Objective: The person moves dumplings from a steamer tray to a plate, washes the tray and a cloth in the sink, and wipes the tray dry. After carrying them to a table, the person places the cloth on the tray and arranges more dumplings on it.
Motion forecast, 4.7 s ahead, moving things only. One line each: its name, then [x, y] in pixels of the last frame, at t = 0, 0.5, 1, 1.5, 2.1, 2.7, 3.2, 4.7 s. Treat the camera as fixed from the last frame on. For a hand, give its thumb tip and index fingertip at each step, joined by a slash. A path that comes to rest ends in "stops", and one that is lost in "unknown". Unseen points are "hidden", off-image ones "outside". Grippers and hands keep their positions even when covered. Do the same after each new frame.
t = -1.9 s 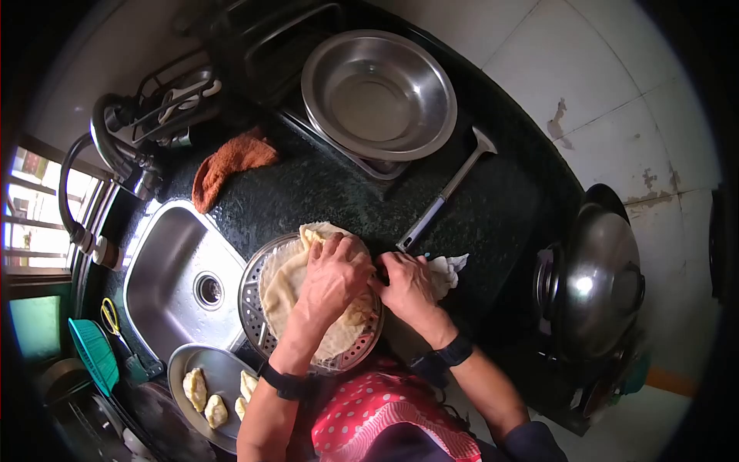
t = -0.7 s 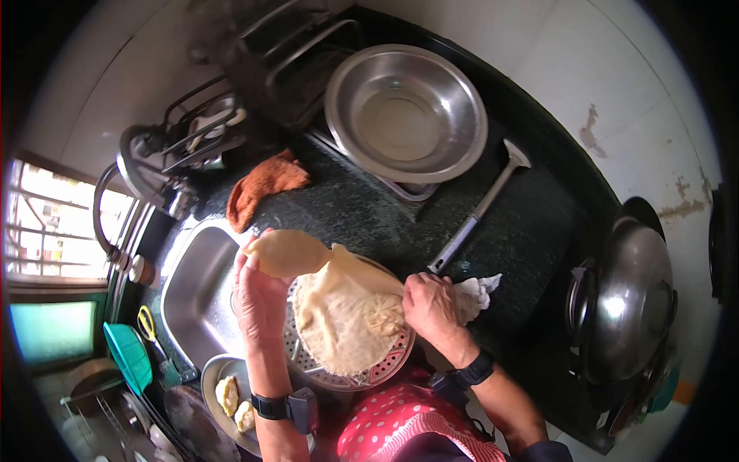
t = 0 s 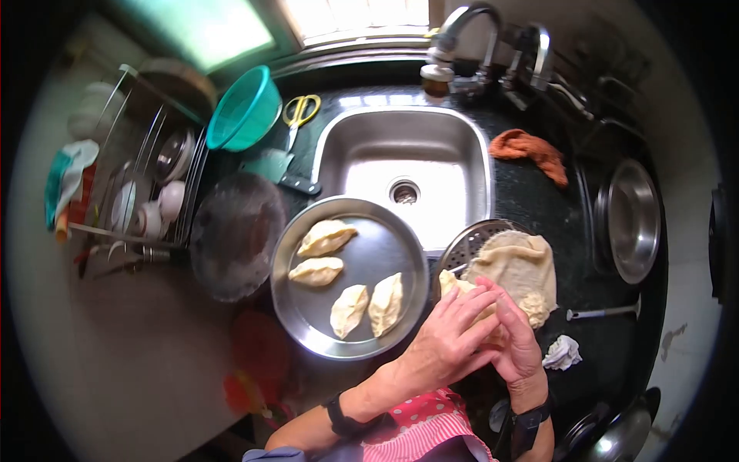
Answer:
oblong dumpling: [462, 293] [355, 289] [370, 247] [383, 248] stops
round pleated dumpling: [532, 308] [532, 308] [532, 308] [529, 309] [526, 310] [568, 307] [501, 302] [309, 311]
left hand: [490, 347]/[499, 316] [322, 289]/[321, 264] [343, 254]/[341, 237] [374, 266]/[379, 244] [491, 346]/[514, 316] [489, 352]/[511, 319] [437, 333]/[430, 293] [363, 347]/[373, 325]
right hand: [504, 299]/[482, 279] [357, 310]/[354, 274] [385, 253]/[376, 231] [506, 298]/[514, 286] [521, 323]/[535, 292] [583, 311]/[576, 290] [537, 289]/[494, 265] [496, 325]/[511, 307]

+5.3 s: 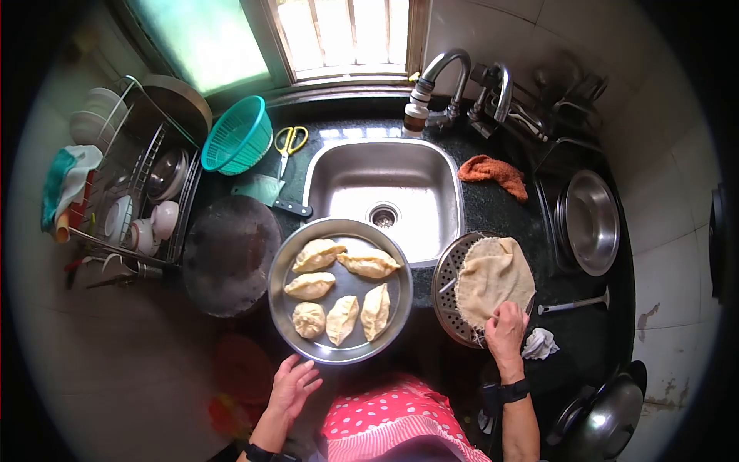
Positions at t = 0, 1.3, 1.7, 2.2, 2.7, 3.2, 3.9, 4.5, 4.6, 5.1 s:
oblong dumpling: [368, 262] [251, 245] [252, 244] [245, 247] stops
round pleated dumpling: [308, 319] [203, 308] stops
beige steamer cloth: [494, 280] [537, 346] [499, 334] [485, 332] [463, 223] [438, 121] [398, 195] [375, 195] [357, 192] [360, 169]
perforated metal steamer tray: [480, 290] [480, 290] [480, 290] [480, 290] [384, 212] [378, 206] [388, 197] [392, 205] [397, 206] [398, 209]
round metal plate: [341, 291] [224, 276] stops
left hand: [309, 364]/[304, 356] [206, 328]/[212, 314] [197, 324]/[211, 322] [398, 277]/[399, 282] [334, 214]/[354, 207] [328, 206]/[341, 198] [358, 191]/[374, 186] [354, 197]/[372, 192] [355, 199]/[372, 195] [368, 205]/[375, 201]
right hand: [494, 320]/[498, 312] [576, 352]/[578, 343] [528, 330]/[527, 330] [507, 331]/[510, 320] [482, 193]/[478, 175] [427, 111]/[438, 95] [398, 203]/[390, 189] [379, 207]/[370, 185] [373, 206]/[359, 183] [372, 182]/[360, 153]

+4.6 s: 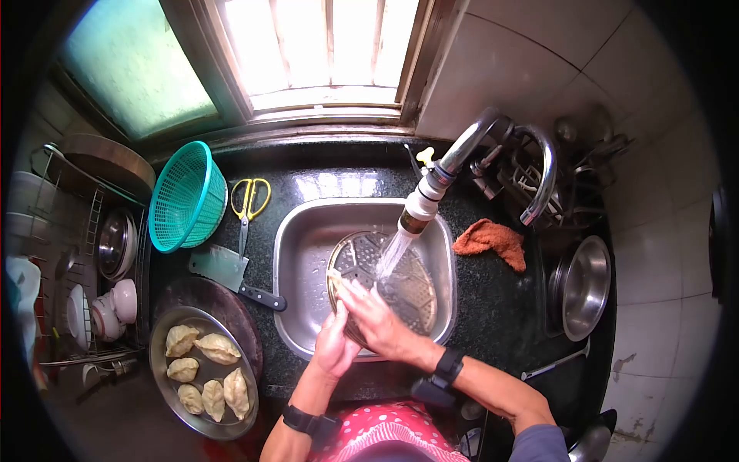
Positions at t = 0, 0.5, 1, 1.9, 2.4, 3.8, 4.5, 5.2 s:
beige steamer cloth: [337, 281] [340, 254] [361, 233] [389, 295] [361, 290] hidden [549, 349] hidden
perforated metal steamer tray: [382, 288] [384, 294] [380, 304] [348, 275] [345, 288] [378, 276] [470, 330] [475, 333]
left hand: [337, 303]/[356, 292] [355, 320]/[362, 307] [357, 338]/[360, 319] [310, 314]/[314, 295] [319, 325]/[321, 307] [330, 309]/[332, 304] [429, 342]/[425, 332] [376, 253]/[398, 246]
right hand: [360, 316]/[342, 290] [359, 291]/[342, 257] [375, 254]/[359, 233] [407, 321]/[394, 301] [361, 312]/[352, 301] [430, 280]/[425, 271] [552, 343]/[554, 336] [376, 258]/[378, 247]

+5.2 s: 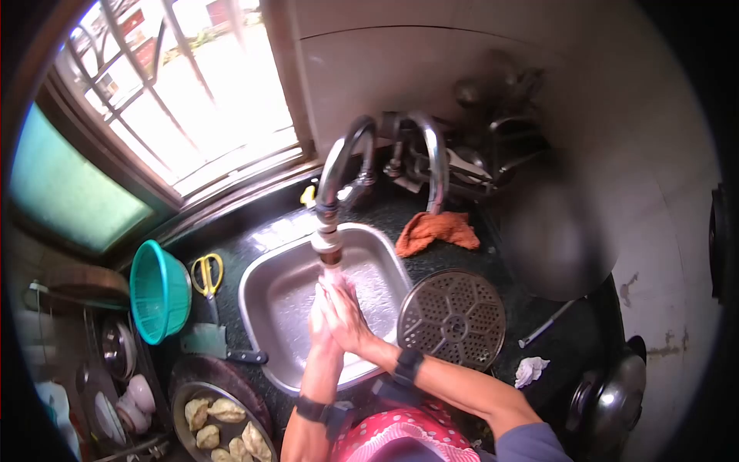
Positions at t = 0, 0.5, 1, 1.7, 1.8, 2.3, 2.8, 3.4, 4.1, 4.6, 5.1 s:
beige steamer cloth: hidden hidden [336, 298] [323, 290] [326, 292] [329, 281] [327, 294] hidden hidden [346, 312] [346, 288]
left hand: [319, 288]/[338, 274] [340, 279]/[347, 269] [324, 286]/[330, 279] [302, 281]/[312, 274] [296, 283]/[305, 277] [277, 286]/[289, 281] [305, 299]/[305, 292] [330, 304]/[337, 291] [327, 317]/[334, 304] [322, 317]/[323, 316] [332, 289]/[326, 277]
right hand: [322, 291]/[323, 280] [342, 255]/[348, 250] [328, 292]/[332, 299] [339, 293]/[341, 294] [350, 285]/[353, 283] [364, 247]/[369, 246] [336, 276]/[331, 278] [325, 309]/[332, 304] [324, 318]/[331, 318] [353, 292]/[351, 292] [359, 243]/[344, 233]

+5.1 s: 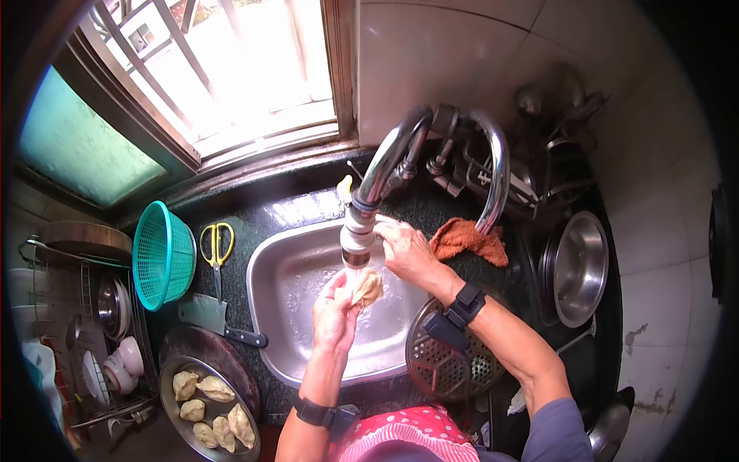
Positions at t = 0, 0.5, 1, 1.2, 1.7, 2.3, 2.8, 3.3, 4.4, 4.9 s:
beige steamer cloth: [365, 288] [337, 316] [325, 329] hidden hidden hidden hidden [341, 370] [396, 371] [390, 370]
crumpled white tissue: [517, 402] [517, 402] [517, 402] [517, 402] [517, 402] [517, 402] [517, 402] [517, 402] [488, 309] [485, 286]
left hand: [350, 287]/[345, 271] [321, 309]/[319, 299] [316, 312]/[322, 303] [329, 320]/[344, 309] [279, 323]/[326, 328] [286, 334]/[341, 332] [316, 338]/[340, 340] [346, 358]/[337, 337] [409, 349]/[405, 351] [399, 349]/[395, 351]
right hand: [388, 242]/[373, 228] [385, 198]/[368, 183] [328, 326]/[321, 318] [332, 316]/[343, 299] [323, 338]/[321, 328] [320, 336]/[322, 341] [321, 343]/[322, 326] [525, 395]/[547, 384] [476, 320]/[489, 300] [476, 304]/[487, 278]

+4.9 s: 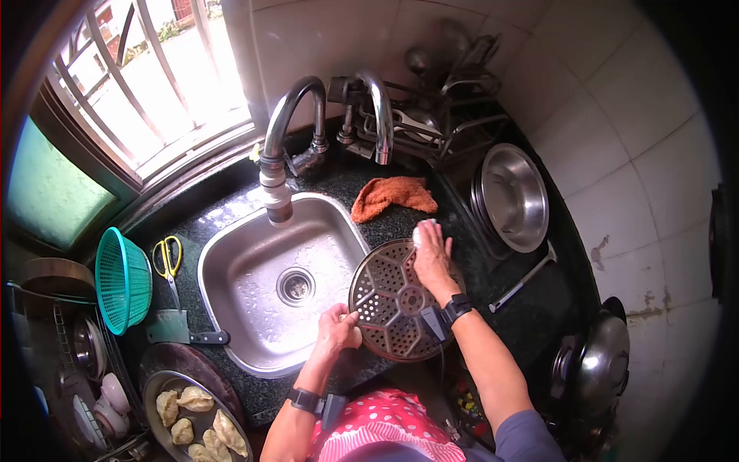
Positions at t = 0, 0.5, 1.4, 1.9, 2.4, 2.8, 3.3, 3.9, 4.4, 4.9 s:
beige steamer cloth: [353, 337] [359, 350] [379, 402] [382, 410] [385, 413] [385, 412] [386, 410] [387, 408] [382, 417] [341, 417]
perforated metal steamer tray: [408, 299] [413, 309] [428, 304] [383, 342] [385, 338] [386, 354] [394, 346] [402, 331] [454, 317] [420, 308]
crumpled white tissue: [421, 233] [390, 316] [510, 330] [417, 386] [383, 361] [389, 305] [416, 313] [436, 368] [428, 352] [421, 338]
left hand: [356, 314]/[352, 317] [362, 326]/[356, 326] [377, 380]/[367, 370] [379, 385]/[377, 371] [387, 399]/[377, 368] [383, 408]/[372, 376] [381, 403]/[375, 377] [376, 378]/[383, 365] [378, 394]/[379, 382] [317, 410]/[329, 395]
right hand: [419, 252]/[421, 225] [380, 355]/[372, 332] [491, 335]/[495, 317] [411, 407]/[398, 396] [381, 388]/[366, 370] [380, 331]/[370, 307] [415, 291]/[409, 267] [443, 395]/[434, 384] [506, 346]/[504, 334] [407, 373]/[407, 350]

